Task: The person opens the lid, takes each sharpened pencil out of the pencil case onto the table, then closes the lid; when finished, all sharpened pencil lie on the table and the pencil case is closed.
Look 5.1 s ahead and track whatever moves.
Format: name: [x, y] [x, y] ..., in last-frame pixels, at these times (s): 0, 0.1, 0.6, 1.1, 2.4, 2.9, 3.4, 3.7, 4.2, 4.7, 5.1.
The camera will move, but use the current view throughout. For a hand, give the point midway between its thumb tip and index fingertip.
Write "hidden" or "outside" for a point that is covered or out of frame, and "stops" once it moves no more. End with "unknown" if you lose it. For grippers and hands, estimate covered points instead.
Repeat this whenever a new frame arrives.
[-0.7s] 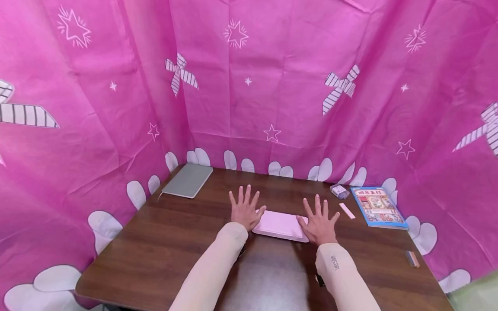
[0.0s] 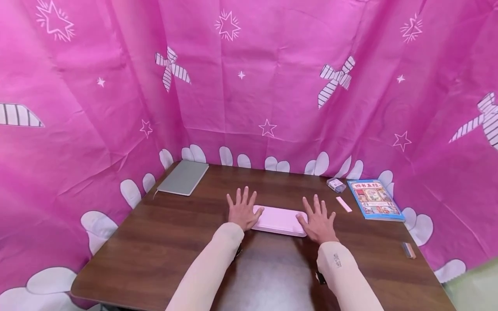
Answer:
pink pencil case: [279, 221] [279, 221] [279, 219] [279, 218] [279, 213] [281, 211] stops
left hand: [251, 200] [251, 201] [252, 215] stops
right hand: [291, 206] [291, 207] [289, 220] [289, 220] [297, 200] [298, 201] [295, 215] [294, 220] stops

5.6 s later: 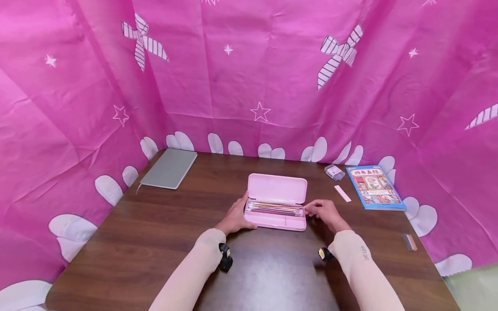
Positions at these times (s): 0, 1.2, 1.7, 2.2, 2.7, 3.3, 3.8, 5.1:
pink patterned pencil: [280, 206] [345, 218] [342, 217] stops
red-pink pencil: hidden hidden hidden hidden hidden hidden [275, 210] [300, 213]
right hand: [297, 206] [356, 223] [355, 221] unknown

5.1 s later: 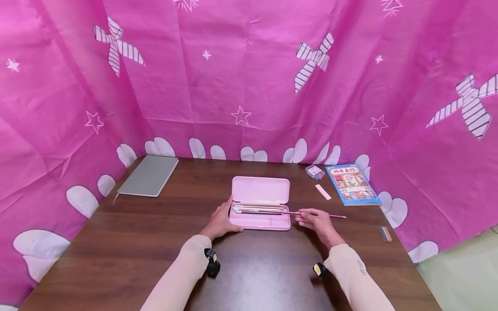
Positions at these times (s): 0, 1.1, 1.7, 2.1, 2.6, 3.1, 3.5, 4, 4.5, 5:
red-pink pencil: [283, 213] [320, 221] [319, 219] [319, 221] [324, 220] stops
teal pencil: hidden hidden hidden hidden hidden hidden hidden [258, 211] [264, 211] [281, 211]
right hand: [291, 211] [330, 222] [330, 220] [331, 221] [315, 210] [263, 212] [264, 217] [265, 216] [271, 208] [289, 208]

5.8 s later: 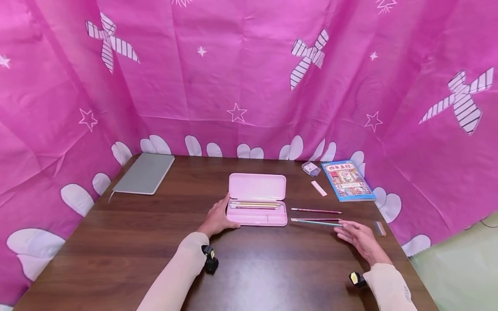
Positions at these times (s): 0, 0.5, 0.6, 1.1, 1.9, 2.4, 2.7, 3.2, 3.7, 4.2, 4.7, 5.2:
dark navy pencil: hidden hidden hidden hidden hidden hidden hidden hidden [255, 208] [268, 205] [297, 210] [310, 218]
right hand: [330, 221] [328, 219] [327, 218] [328, 216] [323, 210] [268, 202] [255, 213] [256, 216] [257, 212] [273, 207] [305, 213] [313, 218]

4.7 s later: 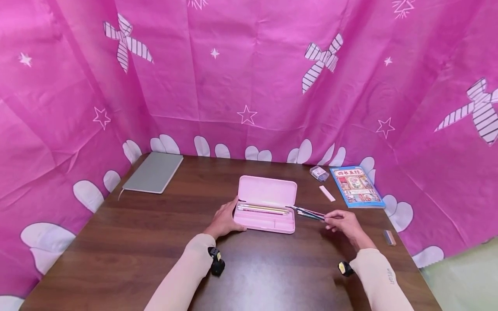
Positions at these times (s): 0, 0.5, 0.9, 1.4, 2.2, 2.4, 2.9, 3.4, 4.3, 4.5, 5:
dark navy pencil: [310, 214] [324, 223] [325, 223] [327, 221] [339, 225] stops
pink pencil: hidden hidden hidden hidden hidden hidden hidden [266, 210] [298, 211] [312, 214] [325, 225]
right hand: [314, 218] [322, 223] [321, 222] [320, 221] [273, 216] [269, 217] [269, 220] [270, 221] [306, 209] [320, 212] [336, 225]

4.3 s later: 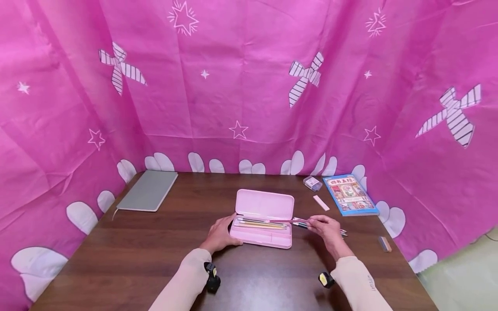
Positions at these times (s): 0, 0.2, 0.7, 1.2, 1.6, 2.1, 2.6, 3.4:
pink pencil: [291, 220] [305, 223] [319, 233] stops
right hand: [300, 218] [313, 221] [330, 233] [328, 233] [327, 232] [320, 227] [269, 231] [266, 234]

